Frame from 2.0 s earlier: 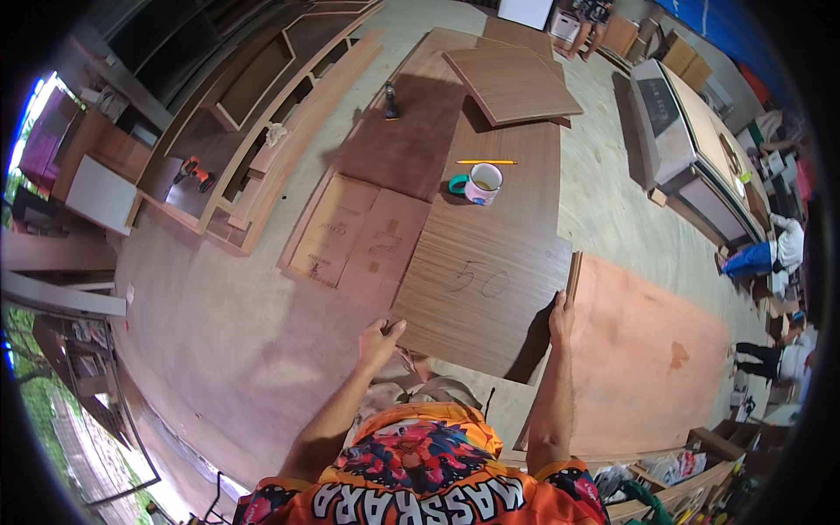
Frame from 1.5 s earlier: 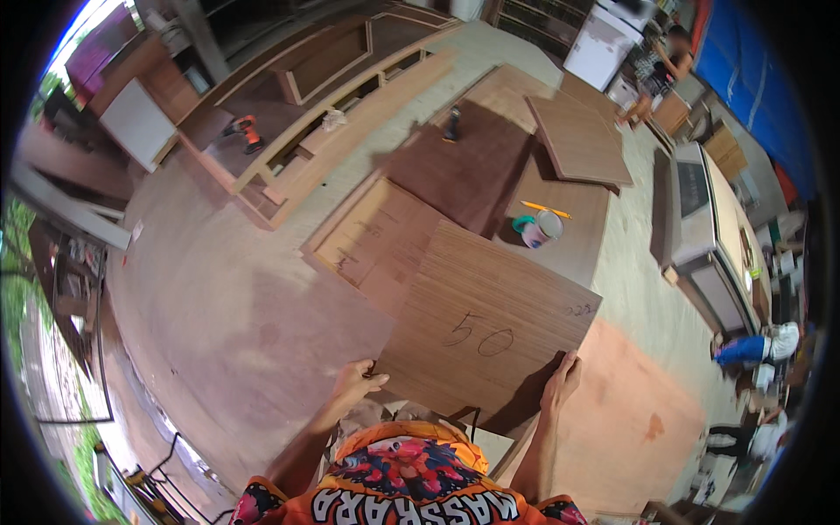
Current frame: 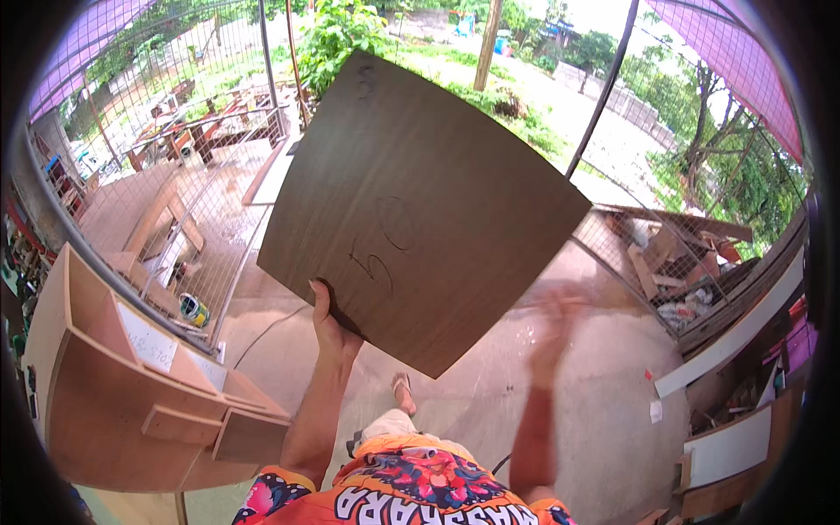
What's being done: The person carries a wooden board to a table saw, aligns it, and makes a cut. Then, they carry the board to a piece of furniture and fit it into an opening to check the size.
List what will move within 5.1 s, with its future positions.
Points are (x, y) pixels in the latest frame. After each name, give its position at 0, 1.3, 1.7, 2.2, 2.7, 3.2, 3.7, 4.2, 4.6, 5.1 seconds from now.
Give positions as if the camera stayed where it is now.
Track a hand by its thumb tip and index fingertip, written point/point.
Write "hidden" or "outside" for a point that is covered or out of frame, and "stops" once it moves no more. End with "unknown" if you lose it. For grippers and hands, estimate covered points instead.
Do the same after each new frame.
brown wooden board marked 50: (413, 210) (413, 191) (423, 204) (430, 196) (426, 190) (457, 237) (537, 224) (566, 192) (566, 187) (559, 173)
left hand: (311, 283)/(340, 264) (340, 256)/(349, 250) (340, 255)/(347, 253) (339, 216)/(343, 215) (373, 210)/(369, 197) (406, 238)/(400, 221) (355, 256)/(361, 256) (363, 249)/(371, 253) (371, 241)/(379, 245) (352, 253)/(360, 255)
right hand: (553, 302)/(565, 280) (457, 189)/(452, 183) (465, 191)/(457, 194) (476, 194)/(466, 199) (493, 224)/(482, 225) (506, 238)/(494, 249) (522, 238)/(511, 239) (516, 189)/(505, 191) (513, 176)/(501, 180) (519, 173)/(507, 180)

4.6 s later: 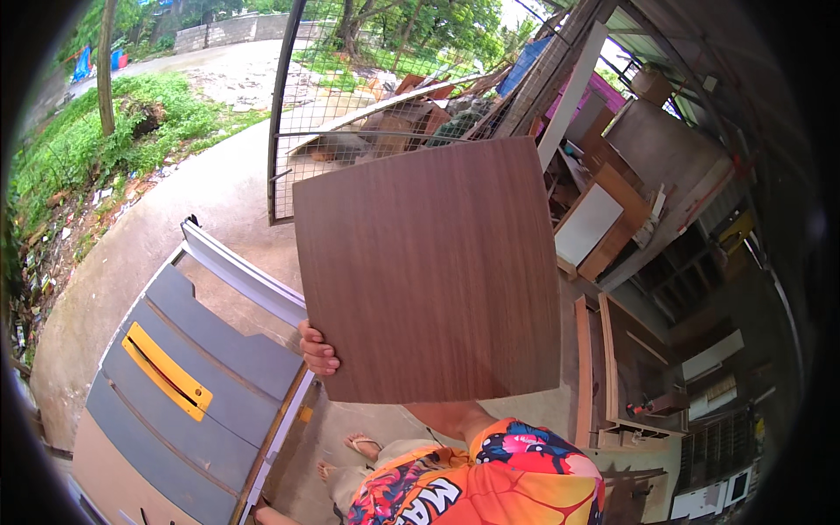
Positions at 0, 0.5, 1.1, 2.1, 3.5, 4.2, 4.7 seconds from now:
brown wooden board marked 50: (428, 272) (426, 276) (420, 272) (295, 400) (287, 386) (271, 380) (265, 372)
left hand: (221, 464)/(227, 455) (235, 494)/(236, 483) (274, 477)/(278, 473) (279, 455)/(253, 460) (305, 454)/(279, 460) (289, 443)/(263, 451) (282, 440)/(257, 447)
right hand: (328, 314)/(323, 338) (345, 310)/(343, 340) (357, 332)/(357, 350) (334, 335)/(342, 347) (376, 421)/(320, 407) (353, 399)/(299, 395) (346, 397)/(292, 393)

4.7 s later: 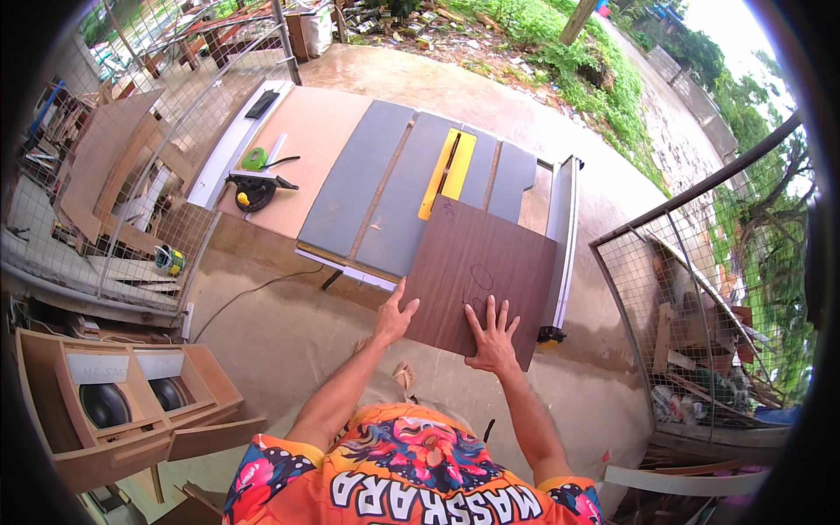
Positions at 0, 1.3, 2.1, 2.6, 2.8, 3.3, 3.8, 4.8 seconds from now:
brown wooden board marked 50: (483, 278) (481, 269) (483, 267) (482, 265) (483, 264) (484, 262) stops
left hand: (418, 302)/(402, 277) (418, 294)/(404, 270) (422, 287)/(403, 262) (420, 286)/(401, 259) (421, 285)/(402, 258) (422, 284)/(402, 256) stops

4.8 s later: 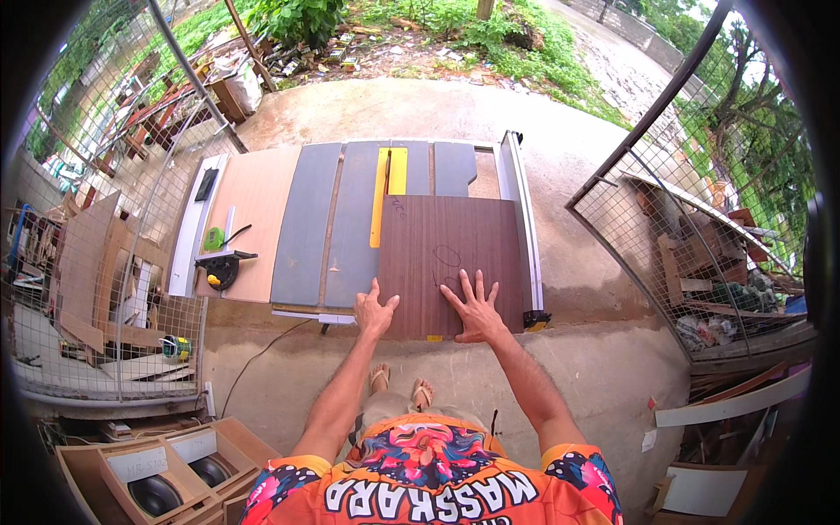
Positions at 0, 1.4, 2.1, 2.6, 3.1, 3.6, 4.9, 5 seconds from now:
brown wooden board marked 50: (449, 262) (451, 260) (453, 257) (451, 254) (452, 250) (452, 246) (451, 237) (450, 237)
left hand: (397, 300)/(373, 279) (401, 299)/(375, 275) (393, 339)/(375, 294) (387, 327)/(377, 291) (389, 322)/(378, 288) (390, 319)/(378, 285) (393, 312)/(381, 278) (393, 311)/(381, 277)
right hand: (461, 342)/(444, 289) (415, 334)/(414, 298) (417, 330)/(417, 293) (416, 327)/(416, 290) unknown

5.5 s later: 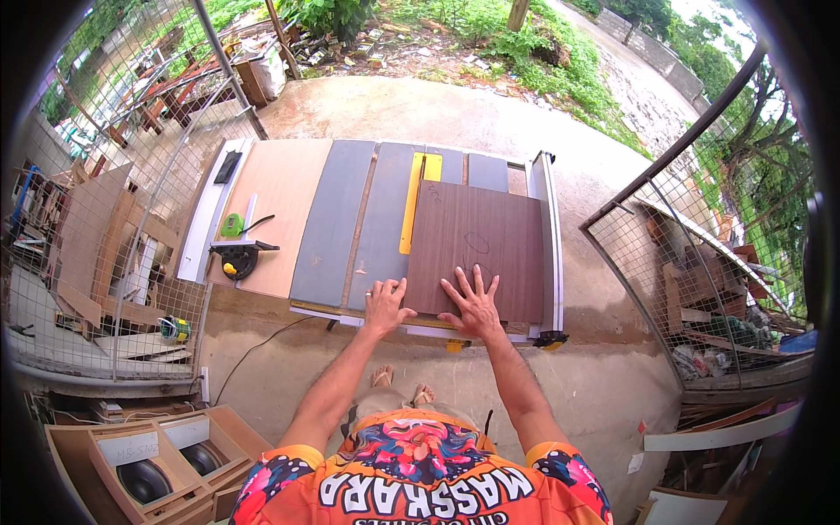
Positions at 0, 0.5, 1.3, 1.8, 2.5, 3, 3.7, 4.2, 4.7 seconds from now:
brown wooden board marked 50: (478, 248) (478, 246) (478, 241) (479, 240) (478, 233) (479, 230) (479, 227) stops
left hand: (412, 315)/(404, 281) (414, 312)/(403, 284) (415, 306)/(405, 279) (416, 304)/(406, 277) (415, 296)/(398, 277) (414, 292)/(401, 273) (414, 289)/(403, 269) (416, 286)/(409, 266) (416, 282)/(411, 265)

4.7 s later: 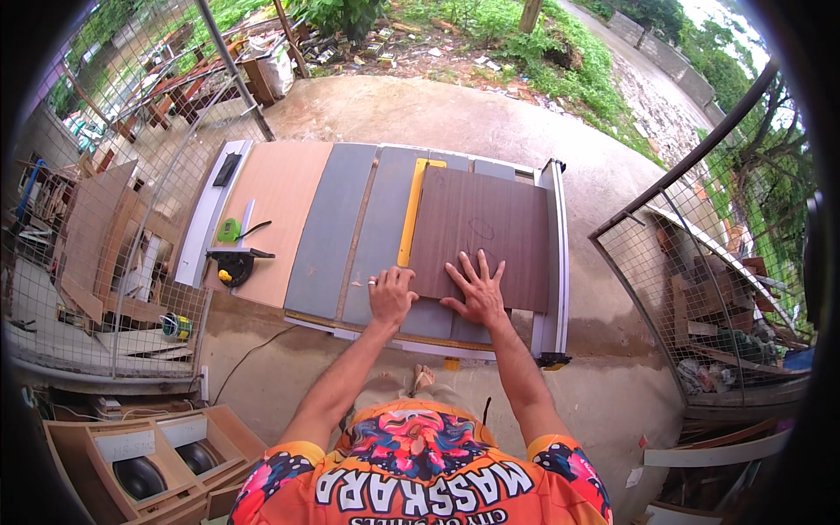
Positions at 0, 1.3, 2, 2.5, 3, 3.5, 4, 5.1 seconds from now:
left hand: (416, 295)/(411, 277) (429, 326)/(414, 324) (341, 428)/(326, 426) (343, 427)/(329, 426) (341, 428)/(327, 426) (341, 427)/(328, 426) (344, 429)/(329, 427) (349, 434)/(333, 432)

